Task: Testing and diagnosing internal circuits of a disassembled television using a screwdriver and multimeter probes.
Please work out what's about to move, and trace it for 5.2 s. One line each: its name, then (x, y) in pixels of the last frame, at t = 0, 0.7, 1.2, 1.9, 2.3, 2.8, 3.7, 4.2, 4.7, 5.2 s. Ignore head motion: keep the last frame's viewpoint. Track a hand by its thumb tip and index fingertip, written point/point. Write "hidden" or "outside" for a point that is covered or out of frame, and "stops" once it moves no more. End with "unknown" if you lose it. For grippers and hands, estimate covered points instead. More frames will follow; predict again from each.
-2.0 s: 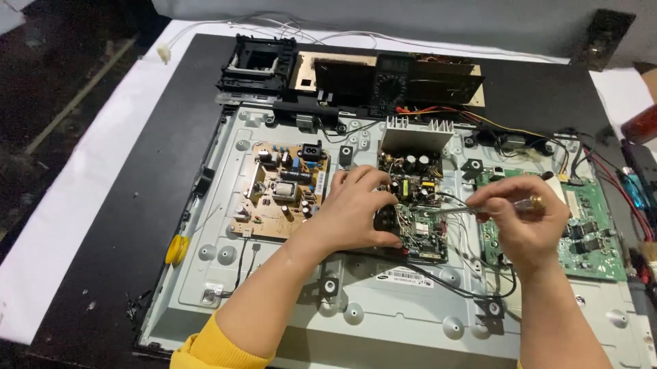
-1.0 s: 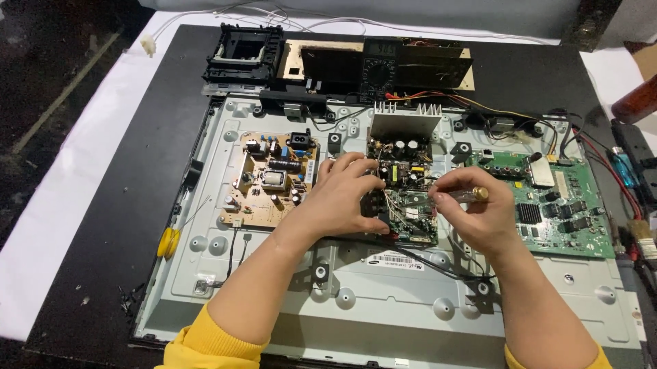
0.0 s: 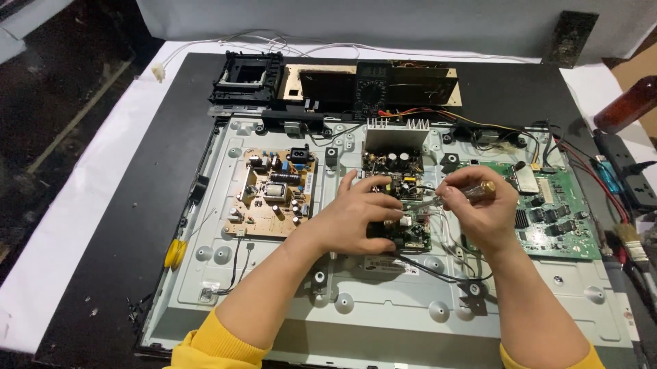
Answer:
clear tester screwdriver with gold cap: (460, 194) (458, 193) (460, 193) (458, 193) (457, 193) (450, 197) (447, 197) stops
left hand: (395, 247)/(398, 221) (378, 196)/(371, 199) (366, 187)/(360, 170) (359, 195)/(364, 175) (360, 197)/(366, 178) (390, 222)/(387, 188) (383, 238)/(386, 196) stops
right hand: (440, 183)/(447, 178) (441, 185)/(446, 177) (441, 185)/(447, 178) (438, 187)/(443, 178) (438, 186)/(445, 178) (435, 191)/(439, 182) (430, 193)/(435, 182) (425, 196)/(427, 185) (423, 195)/(422, 189) (427, 195)/(428, 193)

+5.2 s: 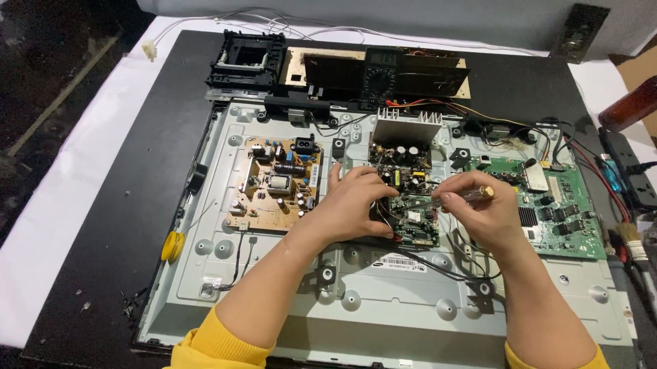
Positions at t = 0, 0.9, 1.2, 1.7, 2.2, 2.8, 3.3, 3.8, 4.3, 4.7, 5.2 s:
clear tester screwdriver with gold cap: (457, 198) (443, 208) (450, 210) (442, 213) (447, 214) (438, 215) (441, 214) stops
right hand: (440, 194)/(441, 192) (429, 204)/(424, 199) (434, 204)/(432, 197) (429, 209)/(425, 201) (431, 205)/(431, 199) (430, 203)/(422, 206) (437, 198)/(434, 206) stops

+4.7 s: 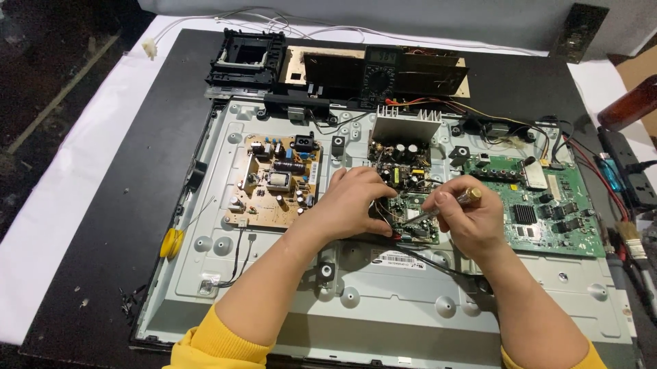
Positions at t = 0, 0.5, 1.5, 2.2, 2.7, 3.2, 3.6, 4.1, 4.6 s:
clear tester screwdriver with gold cap: (441, 208) (441, 208) (437, 209) (432, 211) (426, 216) (445, 215) (443, 217) stops
right hand: (437, 191)/(437, 201) (436, 190)/(436, 200) (434, 195)/(432, 200) (422, 199)/(419, 206) (412, 207)/(408, 210) (433, 205)/(434, 213) (424, 210)/(425, 215) (423, 210)/(423, 215) (424, 209)/(417, 213)

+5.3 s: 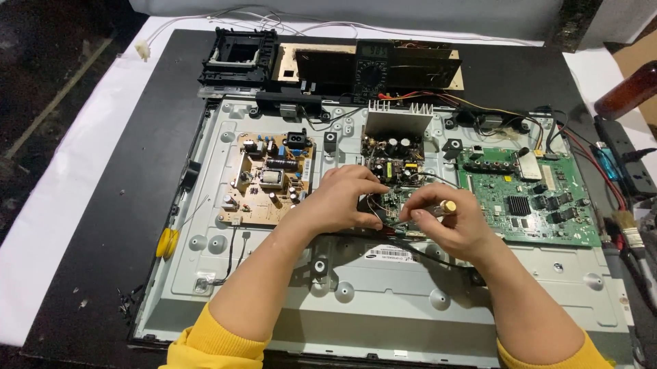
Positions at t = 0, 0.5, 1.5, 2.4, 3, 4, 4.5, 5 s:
clear tester screwdriver with gold cap: (425, 214) (437, 208) (426, 210) (424, 208) (431, 207) (434, 205) (434, 204) (444, 196)
right hand: (409, 211)/(402, 209) (422, 198)/(418, 193) (410, 205)/(409, 201) (406, 204)/(406, 196) (417, 196)/(418, 190) (424, 200)/(420, 191) (423, 198)/(421, 189) (423, 189)/(437, 180)

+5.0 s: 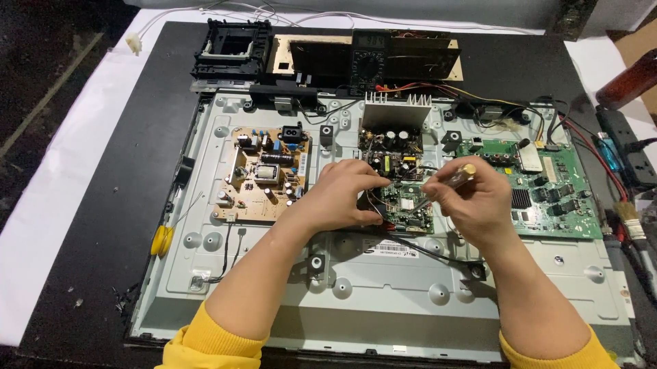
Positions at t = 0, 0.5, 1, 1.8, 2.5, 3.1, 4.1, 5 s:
clear tester screwdriver with gold cap: (443, 190) (436, 195) (615, 193) (466, 364) (502, 362) (502, 362) hidden hidden
red multimeter probe: (620, 232) (620, 232) (620, 232) (620, 232) (620, 232) (620, 232) outside (411, 92)
black multimeter probe: hidden hidden hidden hidden hidden (628, 225) outside (426, 107)
small paintbrush: (634, 227) (634, 227) (634, 227) (634, 227) (634, 227) (640, 279) stops
right hand: (422, 183)/(436, 173) (419, 185)/(430, 181) (583, 176)/(593, 175) (493, 368)/(498, 367) (652, 258)/outside outside outside (411, 107)/(410, 101)

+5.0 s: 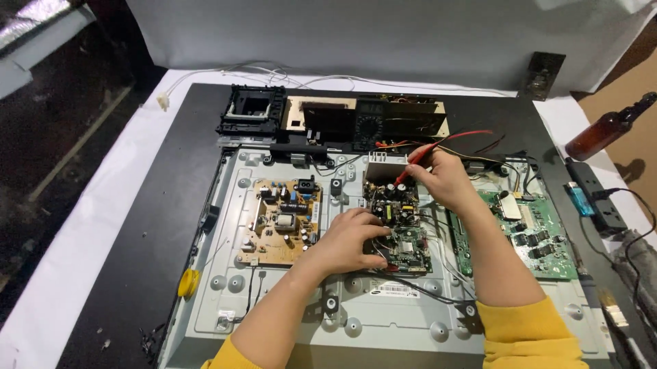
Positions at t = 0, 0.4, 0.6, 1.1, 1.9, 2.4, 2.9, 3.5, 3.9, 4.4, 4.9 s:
red multimeter probe: (413, 164) (426, 169) (423, 168) (424, 175) (433, 159) (430, 160) (424, 168) (423, 162) (421, 167) (405, 159) (402, 163)
left hand: (386, 266)/(387, 234) (385, 265)/(388, 235) (386, 266)/(389, 236) (423, 182)/(421, 155) (412, 167)/(436, 149) (417, 173)/(421, 164) (413, 177)/(416, 165) (416, 174)/(418, 166) (414, 176)/(416, 170) (404, 161)/(404, 152) (399, 166)/(401, 157)
right hand: (411, 167)/(410, 162) (422, 177)/(420, 170) (418, 176)/(419, 176) (417, 181)/(424, 175) (426, 181)/(433, 184) (428, 187)/(427, 176) (422, 187)/(419, 181) (436, 176)/(435, 168) (429, 180)/(426, 174) (419, 171)/(418, 165) (421, 177)/(415, 166)

